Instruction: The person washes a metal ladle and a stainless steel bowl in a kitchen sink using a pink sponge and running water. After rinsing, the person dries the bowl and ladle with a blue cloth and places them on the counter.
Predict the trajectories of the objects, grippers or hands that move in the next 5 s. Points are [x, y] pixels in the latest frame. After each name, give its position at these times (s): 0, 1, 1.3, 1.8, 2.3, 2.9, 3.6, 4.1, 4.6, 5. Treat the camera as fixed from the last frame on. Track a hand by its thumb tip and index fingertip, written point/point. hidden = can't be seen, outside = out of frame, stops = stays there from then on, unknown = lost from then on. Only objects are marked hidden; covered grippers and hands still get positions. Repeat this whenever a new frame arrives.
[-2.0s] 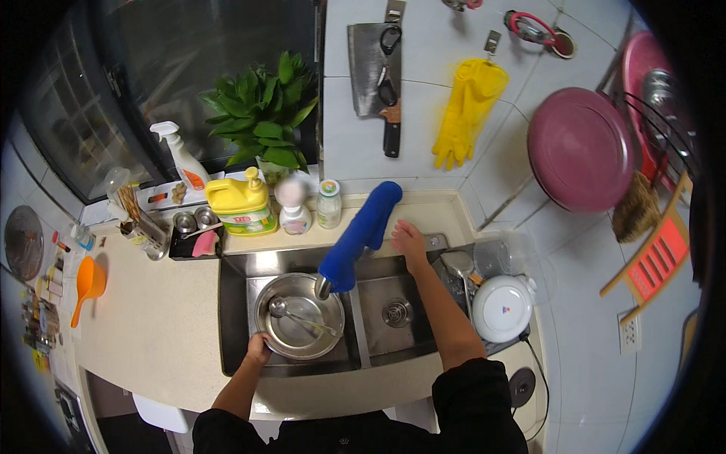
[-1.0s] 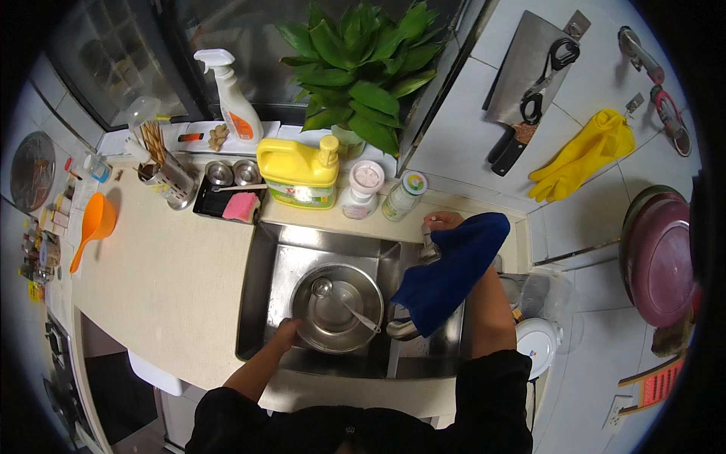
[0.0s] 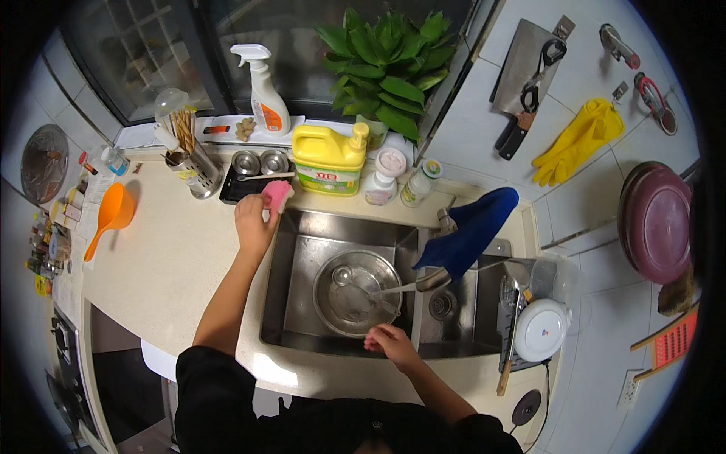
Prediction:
metal ladle: [362, 291] [362, 291] [362, 291] [362, 291] [362, 291] [359, 292] [327, 305] [342, 311] [340, 292] [331, 289]
pink sponge: [277, 195] [355, 168] [358, 168] [424, 325] [458, 190] [455, 315] [357, 295] [349, 286] [339, 321] [330, 330]
left hand: [273, 209]/[269, 201] [365, 129]/[366, 129] [365, 130]/[365, 130] [347, 222]/[350, 222] [332, 301]/[336, 298] [376, 302]/[378, 304] [323, 329]/[330, 327] [341, 329]/[346, 326] [314, 306]/[330, 332] [310, 303]/[339, 297]
right hand: [372, 330]/[368, 335] [364, 166]/[364, 157] [366, 167]/[367, 157] [437, 317]/[425, 313] [469, 195]/[466, 188] [466, 293]/[450, 290] [355, 296]/[359, 287] [348, 291]/[348, 283] [340, 310]/[334, 306] [331, 345]/[323, 337]

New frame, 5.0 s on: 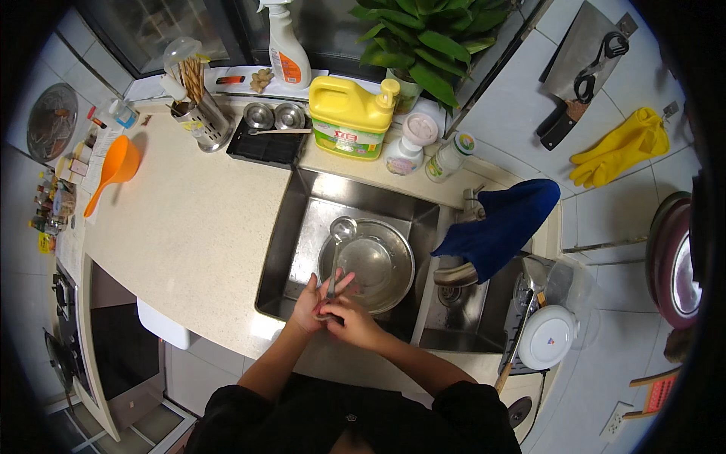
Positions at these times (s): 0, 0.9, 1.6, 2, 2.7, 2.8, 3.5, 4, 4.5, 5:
metal ladle: [336, 260] [347, 279] [352, 268] [353, 273] [301, 252] [275, 242] [232, 240] stops
pink sponge: [330, 306] [348, 281] [372, 263] [373, 253] [371, 286] [374, 294] [376, 257] [338, 231] [337, 284] [324, 263]
left hand: [312, 273]/[344, 270] [349, 299]/[355, 295] [341, 298]/[350, 283] [334, 299]/[343, 285] [296, 279]/[302, 271] [268, 273]/[273, 268] [292, 279]/[293, 263] [303, 259]/[323, 265] [305, 259]/[319, 260] [309, 260]/[318, 260]
right hand: [328, 322]/[322, 312] [357, 284]/[353, 275] [370, 247]/[363, 246] [374, 258]/[380, 246] [376, 276]/[373, 273] [378, 283]/[376, 280] [370, 266]/[376, 257] [337, 239]/[333, 228] [338, 290]/[333, 282] [330, 268]/[327, 257]

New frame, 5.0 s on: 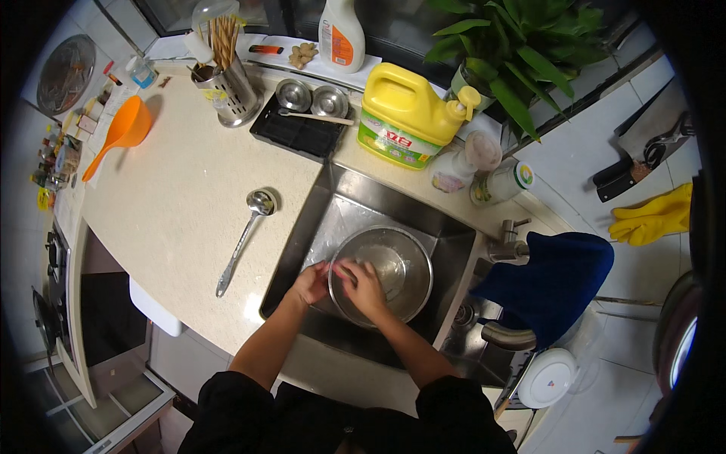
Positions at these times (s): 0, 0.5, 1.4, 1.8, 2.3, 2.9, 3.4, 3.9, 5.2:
stainless steel bowl: [381, 276] [381, 279] [376, 278] [377, 283] [376, 284] [380, 289] [374, 290] stops
pink sponge: [341, 270] [341, 296] [406, 240] [376, 278] [338, 324] [349, 262] [382, 252] hidden hidden
left hand: [325, 263]/[334, 264] [333, 265]/[335, 260] [327, 258]/[331, 267] [327, 258]/[330, 267] [325, 259]/[329, 258] [334, 263]/[338, 260] [332, 274]/[333, 259] [326, 277]/[328, 257] [332, 281]/[331, 258]
right hand: [348, 277]/[346, 265] [345, 307]/[339, 300] [403, 244]/[411, 235] [393, 328]/[400, 328] [338, 310]/[343, 310] [358, 259]/[354, 257] [389, 270]/[389, 261] [364, 328]/[363, 316] [354, 324]/[359, 312]

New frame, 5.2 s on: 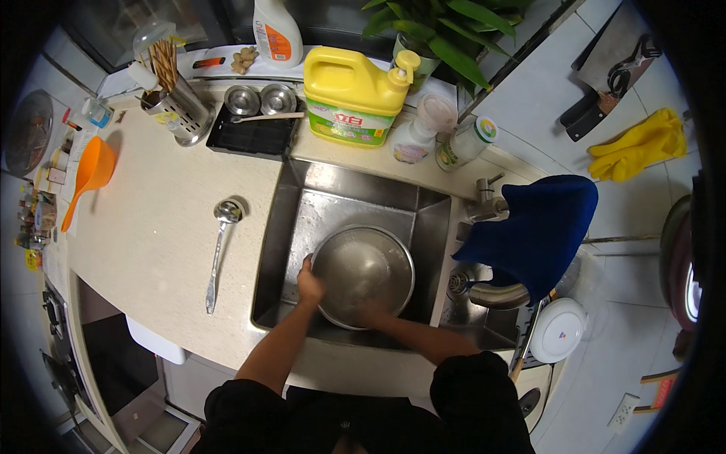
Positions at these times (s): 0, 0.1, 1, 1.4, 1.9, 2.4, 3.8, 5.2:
pink sponge: hidden [330, 304] [390, 263] [381, 257] [369, 249] [357, 240] hidden [378, 301]
left hand: [318, 276]/[312, 254] [318, 277]/[312, 253] [319, 282]/[311, 257] [318, 279]/[308, 258] [323, 279]/[310, 257] [318, 281]/[312, 262] [312, 279]/[307, 265] [348, 313]/[348, 307]
right hand: [351, 314]/[353, 301] [323, 304]/[325, 297] [381, 272]/[385, 264] [324, 279]/[322, 274] [324, 272]/[324, 266] [358, 237]/[361, 235] [362, 263]/[365, 259] [368, 294]/[370, 302]

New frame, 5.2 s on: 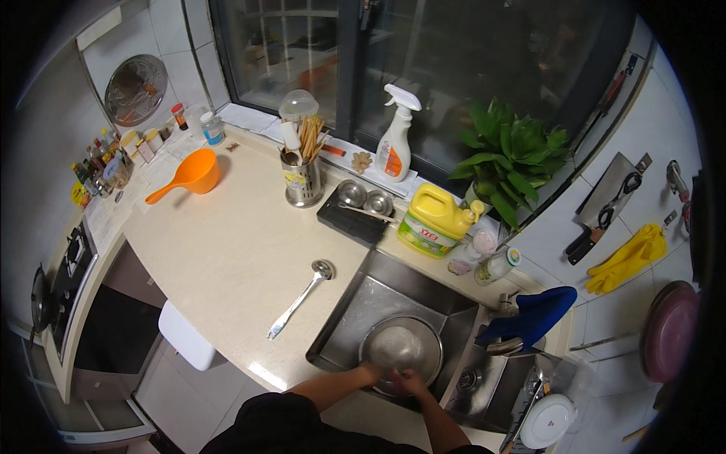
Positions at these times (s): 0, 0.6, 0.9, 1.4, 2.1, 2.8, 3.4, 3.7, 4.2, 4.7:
stainless steel bowl: [402, 354] [398, 357] [397, 358] [400, 350] [418, 342] [407, 337] [392, 334] [397, 325] [403, 337] [393, 343]
pink sponge: [399, 378] [400, 378] [402, 373] [418, 360] [420, 344] [414, 325] [414, 327] [414, 328] [410, 332] [425, 346]
left hand: [370, 382]/[371, 378] [366, 381]/[367, 377] [363, 382]/[363, 382] [369, 379]/[371, 380] [382, 358]/[400, 347] [366, 354]/[385, 345] [369, 347]/[377, 328] [381, 329]/[392, 327] [376, 334]/[387, 335] [369, 328]/[376, 331]
right hand: [393, 370]/[391, 378] [386, 381]/[397, 373] [394, 374]/[397, 368] [412, 365]/[419, 353] [412, 351]/[414, 341] [402, 334]/[403, 325] [416, 367]/[420, 360] [403, 348]/[406, 331] [403, 349]/[403, 337] [420, 353]/[424, 342]

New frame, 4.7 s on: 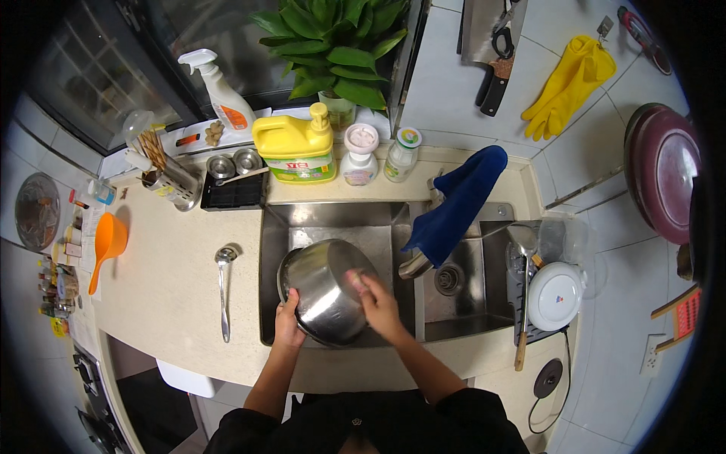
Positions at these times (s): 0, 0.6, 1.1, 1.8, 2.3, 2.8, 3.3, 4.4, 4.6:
stainless steel bowl: [328, 291] [333, 285] [327, 281] [323, 287] [320, 288] [334, 281] [367, 279] [364, 283] [362, 283]
pink sponge: [356, 281] [343, 275] [402, 299] [425, 327] stops
left hand: [293, 290]/[307, 287] [297, 284]/[309, 281] [274, 282]/[291, 276] [274, 283]/[291, 278] [275, 284]/[291, 280] [321, 275]/[326, 280] [365, 278]/[362, 285] [355, 270]/[358, 272] [356, 278]/[357, 280]
right hand: [362, 287]/[362, 273] [353, 295]/[346, 279] [408, 296]/[404, 285] [428, 313]/[428, 312] [425, 336]/[425, 318] [463, 190]/[458, 189] [439, 176]/[435, 173] [357, 262]/[363, 243] [366, 256]/[366, 251]

